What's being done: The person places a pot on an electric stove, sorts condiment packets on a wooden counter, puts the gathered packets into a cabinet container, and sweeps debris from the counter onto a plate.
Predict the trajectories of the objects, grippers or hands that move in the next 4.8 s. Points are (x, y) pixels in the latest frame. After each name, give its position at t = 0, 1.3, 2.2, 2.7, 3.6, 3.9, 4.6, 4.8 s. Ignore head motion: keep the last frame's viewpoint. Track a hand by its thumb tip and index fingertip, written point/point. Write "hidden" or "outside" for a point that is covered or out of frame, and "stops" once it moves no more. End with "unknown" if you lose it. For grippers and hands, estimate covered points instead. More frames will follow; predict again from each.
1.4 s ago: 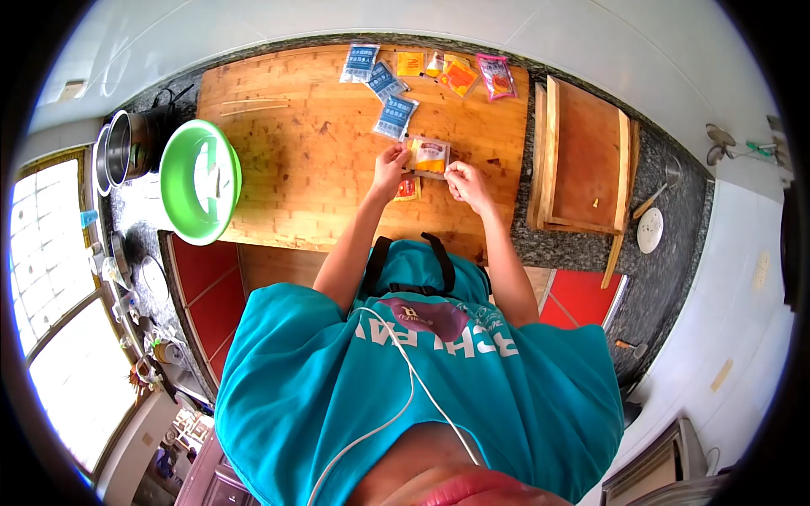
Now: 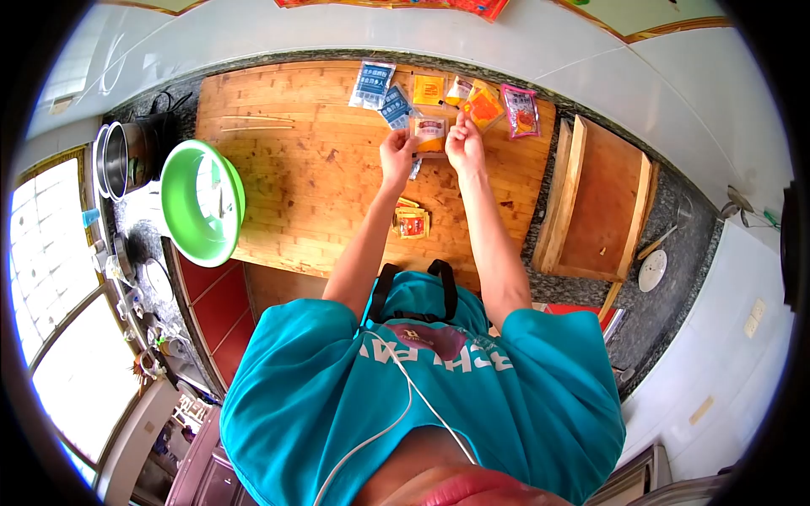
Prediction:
clear and yellow condiment packet bundle: (429, 134) (434, 210) (425, 222) (419, 231) (433, 235) (434, 231) (442, 234) (443, 239)
orange sauce packet: (482, 109) (466, 217) (485, 222) (487, 223) stops
small yellow seasoning packet: (480, 89) (457, 202) (467, 211) (461, 209) (436, 230) (435, 227) hidden hidden
left hand: (413, 137)/(414, 133) (436, 210)/(437, 205) (414, 223)/(415, 214) (410, 232)/(412, 225) (415, 235)/(416, 225) (417, 231)/(421, 224) (435, 238)/(431, 233) (439, 248)/(431, 241)
right hand: (466, 118)/(464, 116) (461, 233)/(457, 240) (468, 238)/(476, 235) (464, 224)/(467, 215) (447, 236)/(449, 234) (443, 236)/(449, 235) (440, 247)/(455, 236) (443, 246)/(457, 235)

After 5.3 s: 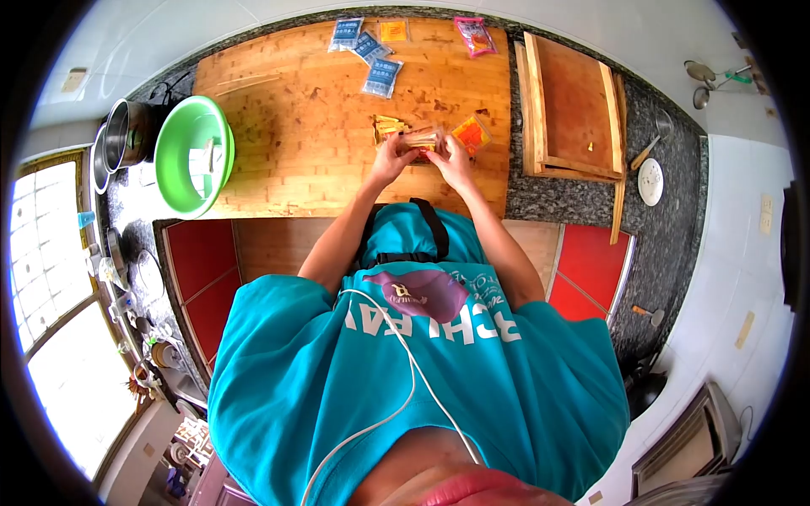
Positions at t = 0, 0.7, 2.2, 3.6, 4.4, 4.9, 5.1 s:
clear and yellow condiment packet bundle: (421, 140) (429, 157) (342, 156) (345, 152) (419, 160) (411, 154) (396, 150)
stack of yellow and red seasoning packets: (387, 129) (387, 129) (388, 139) (360, 148) (422, 161) (414, 155) (398, 150)
orange sauce packet: (470, 135) (470, 135) (470, 135) (470, 135) (470, 135) (462, 143) (448, 134)
left hand: (414, 147)/(413, 143) (415, 164)/(426, 147) (336, 158)/(336, 151) (343, 155)/(344, 148) (417, 154)/(419, 153) (407, 150)/(408, 150) (393, 143)/(391, 145)
right hand: (426, 154)/(435, 142) (441, 165)/(443, 152) (398, 147)/(410, 145) (356, 147)/(367, 141) (447, 150)/(451, 150) (469, 144)/(480, 135) (443, 138)/(454, 132)

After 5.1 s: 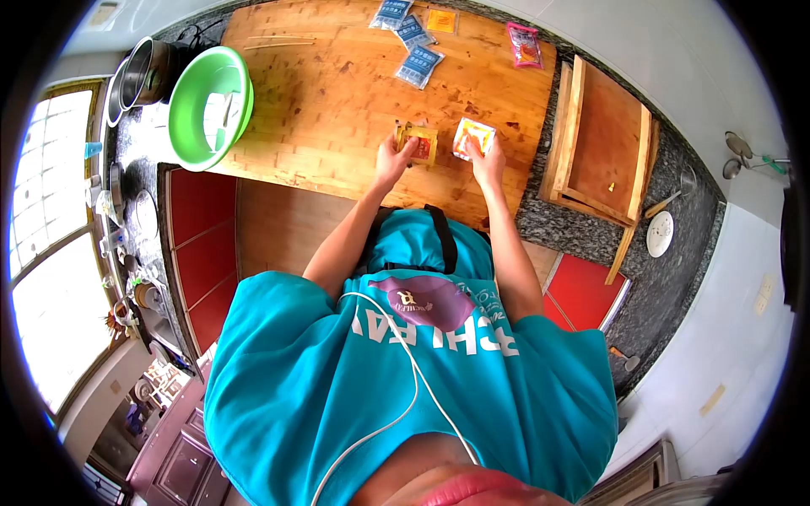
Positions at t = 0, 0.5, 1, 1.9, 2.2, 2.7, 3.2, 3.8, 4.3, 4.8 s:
clear and yellow condiment packet bundle: (416, 144) (399, 138) stops
stack of yellow and red seasoning packets: (419, 145) (399, 146) stops
orange sauce packet: (473, 139) (447, 122) (463, 109) (452, 33) (448, 33) (412, 71) (389, 72) (404, 109) (421, 125) (436, 148)
yellow-orange sauce packet: (440, 20) (440, 20) (440, 20) (440, 20) (443, 26) (413, 70) (391, 76) hidden hidden hidden
blue and white packet: (419, 67) (419, 67) (425, 76) (449, 107) stops
blue and white packet: (411, 33) (411, 33) (411, 33) (411, 33) (411, 33) (411, 33) (413, 42) (454, 98) (446, 117) (446, 117)
left hand: (416, 138)/(413, 138) (397, 98)/(385, 87) (414, 89)/(410, 91) (429, 26)/(427, 30) (435, 22)/(428, 31) (401, 59)/(398, 68) (377, 67)/(377, 67) (392, 111)/(396, 107) (410, 128)/(413, 123) (408, 132)/(408, 126)
right hand: (468, 143)/(480, 139) (445, 122)/(451, 119) (464, 107)/(466, 106) (450, 27)/(452, 25) (448, 25)/(451, 31) (436, 52)/(438, 62) (420, 48)/(429, 49) (471, 88)/(482, 95) (455, 135)/(457, 134) (454, 154)/(461, 152)

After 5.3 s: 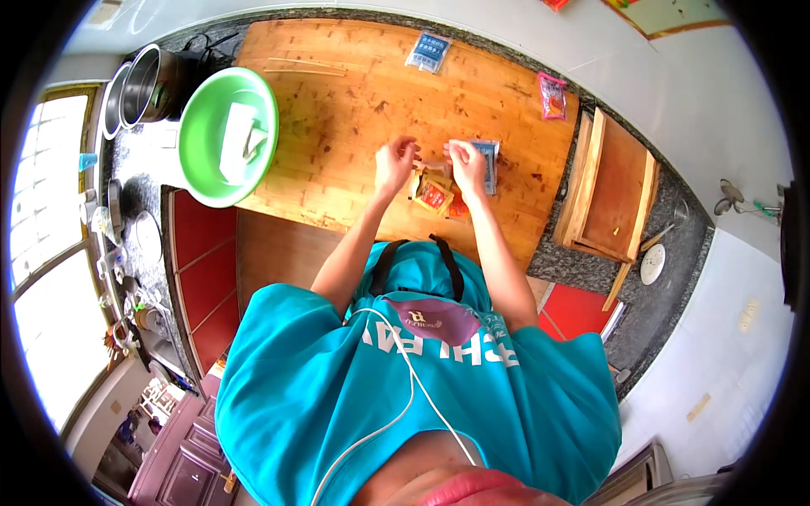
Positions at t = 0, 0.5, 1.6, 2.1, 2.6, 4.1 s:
blue and white packet: (487, 164) (487, 164) (487, 164) (487, 164) (487, 164) (507, 152)
blue and white packet: (428, 52) (428, 52) (428, 52) (428, 52) (428, 52) (484, 159)
left hand: (413, 144)/(415, 140) (411, 65)/(408, 63) (449, 181)/(445, 182) (475, 245)/(472, 245) (466, 274)/(465, 274) (445, 221)/(448, 220)
right hand: (450, 146)/(449, 141) (438, 74)/(436, 74) (490, 207)/(495, 207) (486, 276)/(483, 276) (483, 290)/(478, 288) (496, 166)/(501, 165)

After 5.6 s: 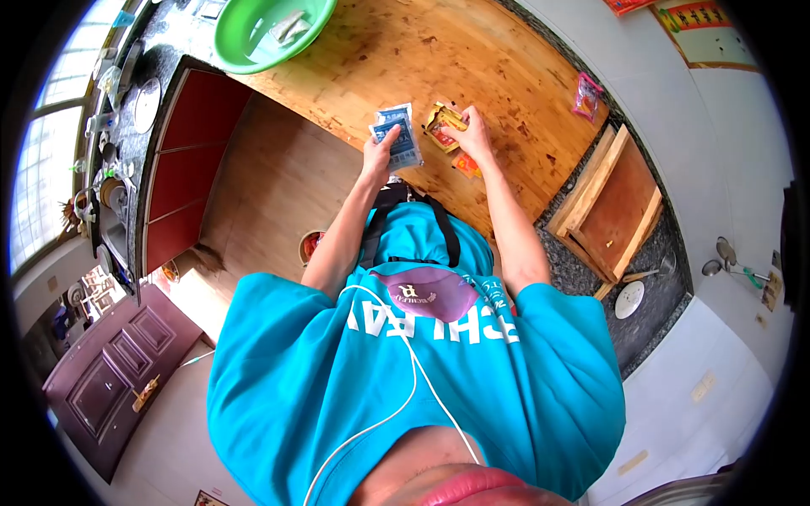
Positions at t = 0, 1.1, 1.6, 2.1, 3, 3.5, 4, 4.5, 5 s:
clear and yellow condiment packet bundle: (444, 126) (452, 143) (431, 143) (435, 138) (505, 288) (491, 383) (470, 417) (471, 417) (490, 403)
stack of yellow and red seasoning packets: (443, 129) (451, 144) (429, 143) (434, 139) hidden hidden hidden hidden hidden
orange sauce packet: (466, 164) (475, 157) (467, 163) (478, 162) (490, 297) (483, 372) (463, 402) (460, 403) (482, 392)
blue and white packet: (396, 121) (443, 114) (420, 115) (432, 107) (517, 274) (500, 374) (471, 415) (468, 416) (500, 398)
left hand: (397, 128)/(403, 129) (447, 133)/(450, 127) (427, 133)/(428, 128) (440, 130)/(439, 123) (503, 279)/(500, 280) (485, 381)/(487, 376) (469, 416)/(465, 412) (468, 418)/(466, 414) (493, 406)/(491, 400)
right hand: (443, 129)/(463, 119) (484, 162)/(493, 157) (468, 172)/(485, 159) (490, 162)/(488, 159) (502, 311)/(497, 315) (482, 385)/(481, 390) (464, 419)/(455, 420) (466, 419)/(455, 418) (481, 409)/(482, 402)

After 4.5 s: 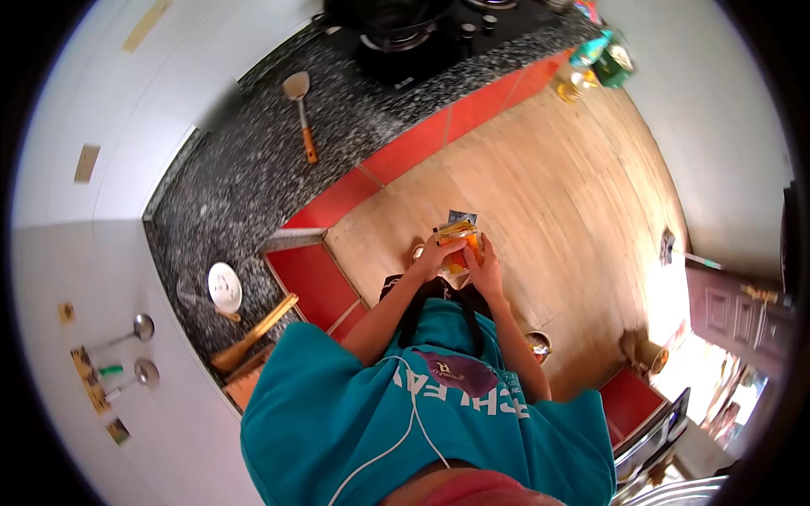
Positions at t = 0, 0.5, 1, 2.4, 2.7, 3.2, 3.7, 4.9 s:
clear and yellow condiment packet bundle: (457, 240) (418, 254) (387, 227) (378, 213) (392, 218) (403, 217) (392, 207) (394, 284)
orange sauce packet: (466, 247) (426, 254) (394, 228) (383, 212) (398, 217) (409, 217) (397, 206) (398, 279)
blue and white packet: (462, 219) (400, 235) (370, 215) (357, 206) (373, 209) (383, 209) (371, 203) (375, 288)
red cabinet door: (408, 147) (408, 147) (408, 147) (418, 163) (451, 171) (471, 167) (476, 149) (476, 149)
red cabinet door: (333, 200) (333, 200) (333, 200) (333, 200) (333, 200) (333, 200) (333, 200) (330, 244)
left hand: (461, 240)/(464, 231) (415, 248)/(415, 241) (386, 222)/(386, 218) (370, 207)/(372, 205) (386, 213)/(388, 211) (398, 211)/(399, 209) (386, 200)/(386, 199) (386, 282)/(386, 281)
right hand: (467, 249)/(483, 235) (437, 230)/(432, 229) (406, 190)/(400, 196) (404, 175)/(401, 169) (450, 187)/(451, 190) (485, 190)/(493, 181) (395, 174)/(390, 171) (373, 260)/(365, 261)

